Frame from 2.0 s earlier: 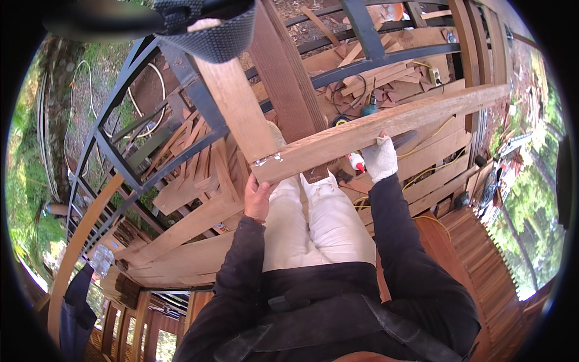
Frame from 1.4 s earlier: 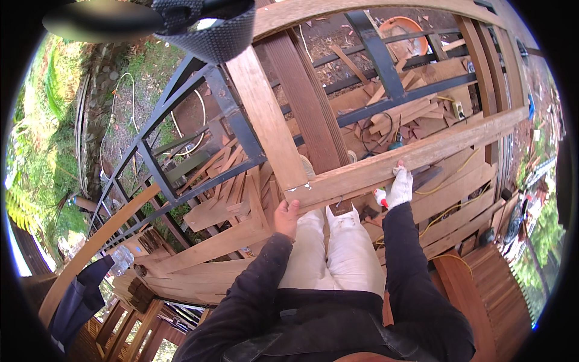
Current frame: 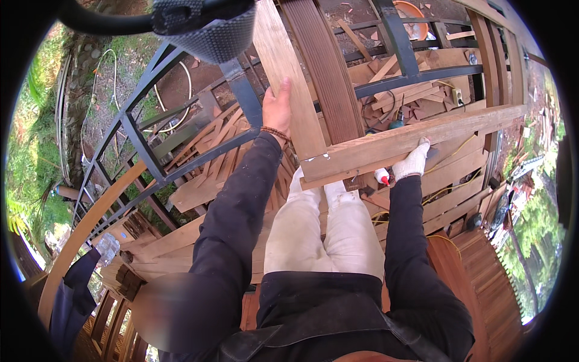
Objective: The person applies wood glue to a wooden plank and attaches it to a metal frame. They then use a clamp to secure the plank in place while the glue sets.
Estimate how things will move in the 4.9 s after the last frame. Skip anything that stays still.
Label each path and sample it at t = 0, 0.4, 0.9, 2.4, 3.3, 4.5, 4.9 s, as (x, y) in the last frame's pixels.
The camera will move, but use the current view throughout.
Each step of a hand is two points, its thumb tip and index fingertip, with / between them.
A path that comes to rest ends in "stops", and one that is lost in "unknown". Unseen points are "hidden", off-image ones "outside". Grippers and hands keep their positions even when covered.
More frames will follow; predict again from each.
rectangular wooden frame: (414, 138) (414, 138) (425, 136) (392, 144) stops
green and white glue bottle with red nozzle: (381, 175) (381, 175) hidden hidden (424, 128) (419, 199) (409, 184)
left hand: (285, 79)/(286, 78) (291, 79)/(291, 80) (302, 75)/(284, 78) (241, 110)/(237, 117) (252, 105)/(245, 109) (298, 100)/(287, 85) (338, 88)/(338, 69)
right hand: (429, 136)/(415, 134) (430, 139)/(421, 135) (413, 141)/(403, 138) (371, 153)/(383, 147) (392, 142)/(417, 126) (433, 200)/(456, 190) (416, 199)/(425, 188)

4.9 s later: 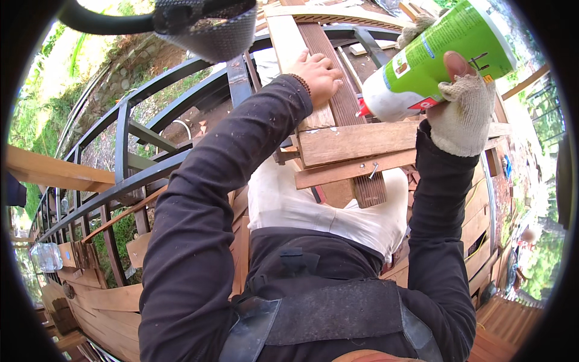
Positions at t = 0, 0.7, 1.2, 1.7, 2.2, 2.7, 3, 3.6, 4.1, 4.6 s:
green and white glue bottle with red nozzle: (434, 65) (434, 63) (390, 59) (371, 53) (356, 51) (350, 50) (365, 52) (377, 53) (340, 54) (330, 47)
left hand: (337, 82)/(337, 73) (338, 85)/(330, 85) (337, 88)/(333, 86) (334, 84)/(329, 83) (334, 84)/(329, 82) (334, 85)/(331, 81) (334, 85)/(333, 81) (333, 92)/(335, 84) (326, 97)/(326, 86) (330, 92)/(330, 82)
right hand: (452, 76)/(448, 51) (467, 73)/(461, 48) (393, 62)/(393, 49) (338, 73)/(349, 44) (326, 74)/(337, 44) (329, 70)/(341, 42) (351, 63)/(364, 38) (365, 60)/(378, 38) (304, 91)/(315, 53) (293, 78)/(306, 27)

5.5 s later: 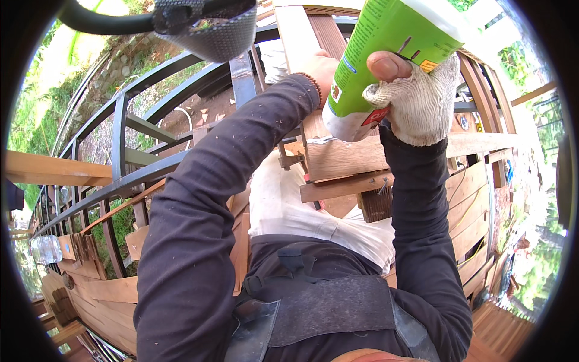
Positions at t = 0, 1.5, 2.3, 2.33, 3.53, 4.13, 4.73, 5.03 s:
green and white glue bottle with red nozzle: (389, 59) outside outside outside outside outside (436, 240) (380, 276)
left hand: (340, 92)/(342, 83) (343, 79)/(332, 80) (343, 85)/(329, 82) (343, 86)/(329, 83) (341, 84)/(327, 82) (343, 79)/(328, 78) (333, 69)/(322, 66) (329, 66)/(321, 61)
right hand: (375, 65)/(386, 39) outside outside outside outside outside (441, 227)/(449, 223) (370, 274)/(374, 266)

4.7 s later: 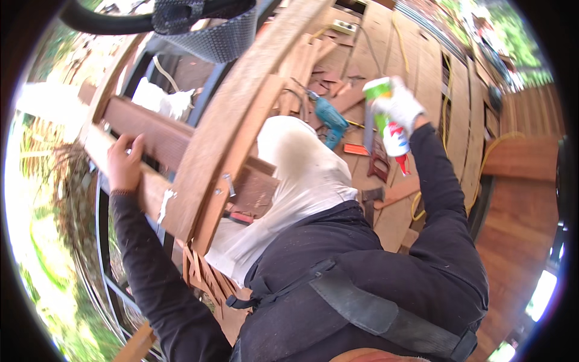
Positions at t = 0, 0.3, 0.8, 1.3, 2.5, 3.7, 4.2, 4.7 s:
green and white glue bottle with red nozzle: (387, 119) (386, 184) (370, 164) (374, 172) hidden hidden hidden hidden
metal bar clamp with red and black handle: hidden hidden hidden hidden (163, 213) (170, 259) (142, 282) (138, 247)
left hand: (141, 137)/(137, 142) (135, 142)/(132, 142) (139, 137)/(138, 133) (134, 146)/(132, 134) (145, 197)/(142, 195) (146, 239)/(149, 247) (110, 266)/(108, 259) (93, 210)/(93, 206)
right hand: (376, 105)/(383, 91) (375, 193)/(373, 181) (298, 129)/(298, 124) (325, 158)/(326, 153) (227, 217)/(228, 210) (249, 237)/(242, 228) (254, 265)/(245, 254) (260, 256)/(236, 253)

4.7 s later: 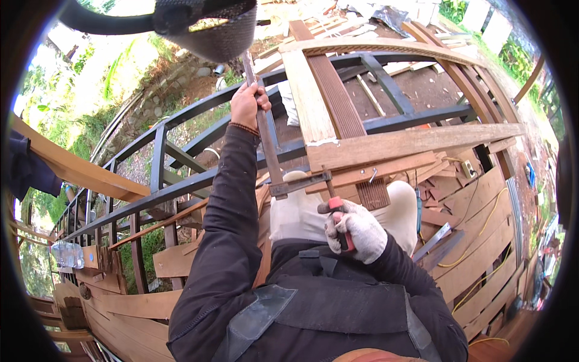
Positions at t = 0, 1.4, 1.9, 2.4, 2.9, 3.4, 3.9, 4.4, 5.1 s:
metal bar clamp with red and black handle: (266, 136) (268, 148) (264, 151) (269, 152) (272, 151) (272, 145) (276, 144) (280, 148) (280, 148)
left hand: (254, 83)/(258, 82) (261, 102)/(267, 98) (259, 102)/(264, 99) (262, 99)/(268, 96) (266, 100)/(271, 98) (266, 99)/(269, 97) (269, 99)/(274, 97) stops
right hand: (339, 229)/(325, 213) (329, 227)/(318, 220) (321, 236)/(312, 224) (329, 239)/(325, 236) (339, 236)/(322, 229) (341, 233)/(327, 227) (343, 228)/(333, 227) (343, 229)/(340, 224) (333, 233)/(333, 231)

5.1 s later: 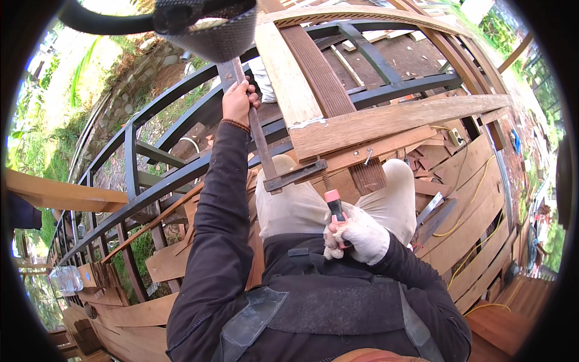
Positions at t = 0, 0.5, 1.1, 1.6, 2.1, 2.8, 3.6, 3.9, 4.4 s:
metal bar clamp with red and black handle: (258, 134) (263, 138) (265, 137) (262, 131) (268, 118) (268, 117) (254, 108) (213, 110) (204, 115)
left hand: (244, 80)/(248, 78) (248, 80)/(251, 78) (252, 77)/(256, 75) (251, 76)/(255, 74) (257, 52)/(257, 54) (261, 52)/(260, 53) (240, 53)/(241, 54) (233, 54)/(235, 55) (228, 49)/(229, 54)
right hand: (330, 225)/(329, 222) (336, 232)/(341, 220) (352, 229)/(338, 220) (344, 224)/(332, 216) (334, 227)/(323, 223) (327, 239)/(326, 223) (321, 231)/(321, 230) (399, 226)/(391, 220) (423, 171)/(428, 160)

